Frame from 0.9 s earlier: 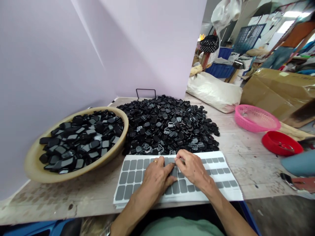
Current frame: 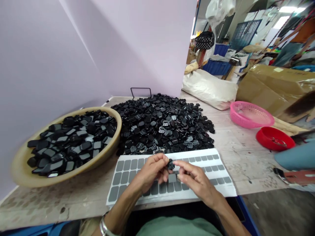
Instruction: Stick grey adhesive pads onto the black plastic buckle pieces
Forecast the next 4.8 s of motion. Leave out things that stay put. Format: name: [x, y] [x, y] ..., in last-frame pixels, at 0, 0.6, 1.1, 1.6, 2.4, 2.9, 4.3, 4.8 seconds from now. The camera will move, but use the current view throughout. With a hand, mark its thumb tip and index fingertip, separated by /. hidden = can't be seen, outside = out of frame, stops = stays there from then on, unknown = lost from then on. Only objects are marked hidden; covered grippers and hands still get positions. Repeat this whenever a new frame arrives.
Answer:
black plastic buckle piece: [171, 165] [175, 174] [176, 175] [176, 175] [176, 178] hidden hidden hidden
grey adhesive pad: [172, 178] [174, 188] [177, 173] [176, 173] [176, 178] hidden hidden hidden
grey adhesive pad: hidden hidden hidden hidden hidden [178, 184] [181, 177] [183, 173]
small dark blade tool: [178, 178] hidden hidden hidden hidden hidden [187, 177] [188, 172]
left hand: [170, 156]/[169, 164] [180, 180]/[178, 168] [180, 182]/[180, 169] [179, 181]/[180, 169] [179, 179]/[179, 177] [174, 202]/[181, 208] [166, 201]/[173, 206] [124, 139]/[125, 135]
right hand: [180, 175]/[172, 165] [183, 184]/[174, 174] [188, 175]/[180, 171] [186, 175]/[178, 172] [187, 180]/[182, 180] [191, 181]/[189, 185] [188, 175]/[192, 182] [191, 173]/[188, 176]

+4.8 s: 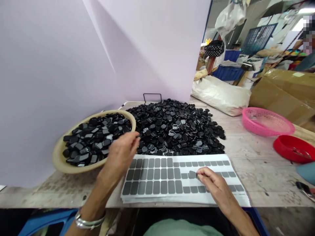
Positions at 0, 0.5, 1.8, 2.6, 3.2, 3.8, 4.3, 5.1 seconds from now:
grey adhesive pad: [192, 174] [192, 176] [188, 187] [186, 174] hidden hidden hidden hidden
grey adhesive pad: [177, 173] [177, 173] [177, 173] [177, 173] [177, 173] [177, 173] [179, 171] [183, 168]
small dark blade tool: [197, 174] [196, 177] hidden hidden hidden [184, 169] [185, 169] [187, 169]
left hand: [139, 138]/[140, 134] [152, 147]/[153, 145] [191, 182]/[190, 168] [193, 182]/[189, 171] [175, 158]/[176, 156] [167, 175]/[170, 160] [174, 194]/[180, 175] [159, 145]/[159, 143]
right hand: [201, 175]/[197, 178] [200, 177]/[197, 180] [193, 193]/[184, 177] [198, 180]/[190, 174] [190, 164]/[183, 161] [188, 168]/[187, 171] [184, 169]/[182, 172] [190, 169]/[189, 172]

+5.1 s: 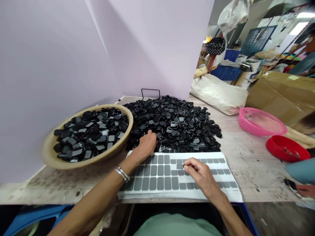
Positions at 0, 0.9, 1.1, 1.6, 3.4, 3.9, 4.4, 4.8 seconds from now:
black plastic buckle piece: hidden [162, 146] [175, 167] [179, 174] hidden hidden hidden hidden
grey adhesive pad: [180, 165] [184, 168] [179, 177] [184, 172] hidden hidden hidden hidden
grey adhesive pad: [175, 183] [175, 183] [175, 183] [175, 183] [175, 183] [178, 177] [181, 171] [181, 171]
small dark blade tool: [184, 166] [189, 168] [189, 169] [189, 172] [183, 179] [184, 174] [186, 170] [186, 170]
left hand: [156, 142]/[156, 140] [164, 144]/[159, 145] [176, 162]/[177, 158] [185, 181]/[182, 169] [173, 190]/[177, 196] [173, 193]/[173, 203] unknown
right hand: [187, 166]/[186, 169] [191, 168]/[186, 163] [186, 176]/[177, 168] [193, 174]/[186, 167] [187, 178]/[185, 183] [182, 180]/[181, 183] [186, 171]/[187, 176] [187, 170]/[186, 174]

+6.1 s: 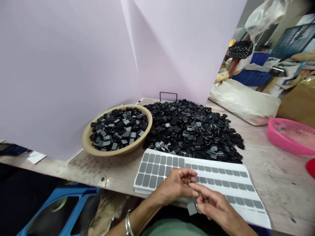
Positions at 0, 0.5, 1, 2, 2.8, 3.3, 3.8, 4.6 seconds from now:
grey adhesive pad: [192, 208] [201, 179] [195, 179] hidden hidden hidden hidden hidden
grey adhesive pad: [182, 163] [182, 163] [182, 163] [182, 163] [191, 165] [197, 167] [198, 168] [192, 186]
small dark blade tool: [206, 179] [207, 180] hidden hidden hidden [203, 169] [204, 170] hidden
left hand: [202, 200]/[197, 176] [204, 191]/[198, 176] [206, 192]/[199, 177] [178, 165]/[180, 166] [181, 176]/[190, 180] [137, 128]/[135, 119] [175, 144]/[174, 148] [196, 180]/[196, 168]
right hand: [200, 203]/[188, 184] [211, 182]/[203, 172] [207, 183]/[199, 180] [210, 169]/[206, 171] [188, 158]/[186, 161] [204, 168]/[205, 175] [207, 171]/[204, 174] [202, 183]/[193, 173]

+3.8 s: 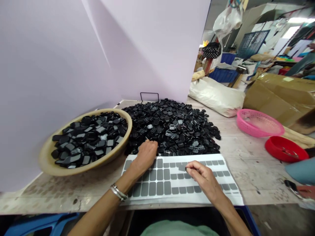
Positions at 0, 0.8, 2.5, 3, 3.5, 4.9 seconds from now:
grey adhesive pad: [182, 167] [177, 187] hidden hidden hidden hidden
grey adhesive pad: [167, 174] [167, 174] [167, 174] [167, 174] [169, 170] [175, 168]
small dark blade tool: [187, 168] hidden [182, 172] hidden hidden [179, 169]
left hand: [158, 147]/[158, 151] [179, 181]/[179, 168] [157, 171]/[160, 170] [164, 187]/[169, 195] [153, 181]/[160, 181] [145, 150]/[145, 149]
right hand: [189, 169]/[187, 173] [185, 183]/[176, 174] [188, 172]/[185, 174] [176, 172]/[174, 175] [174, 168]/[177, 174] [181, 169]/[179, 172]

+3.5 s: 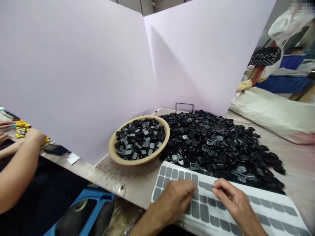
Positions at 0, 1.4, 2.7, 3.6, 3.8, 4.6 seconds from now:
black plastic buckle piece: hidden hidden [214, 186] [218, 193] [217, 193] [217, 197]
grey adhesive pad: [208, 187] [216, 188] [214, 204] [218, 191] [217, 192] hidden
left hand: [192, 193]/[199, 197] [179, 158]/[179, 156] [220, 200]/[220, 184] [224, 204]/[224, 189] [224, 204]/[224, 190] [221, 192]/[223, 195]
right hand: [214, 187]/[217, 195] [225, 192]/[220, 194] [219, 202]/[210, 188] [233, 199]/[223, 194] [231, 200]/[222, 197] [226, 201]/[217, 199]

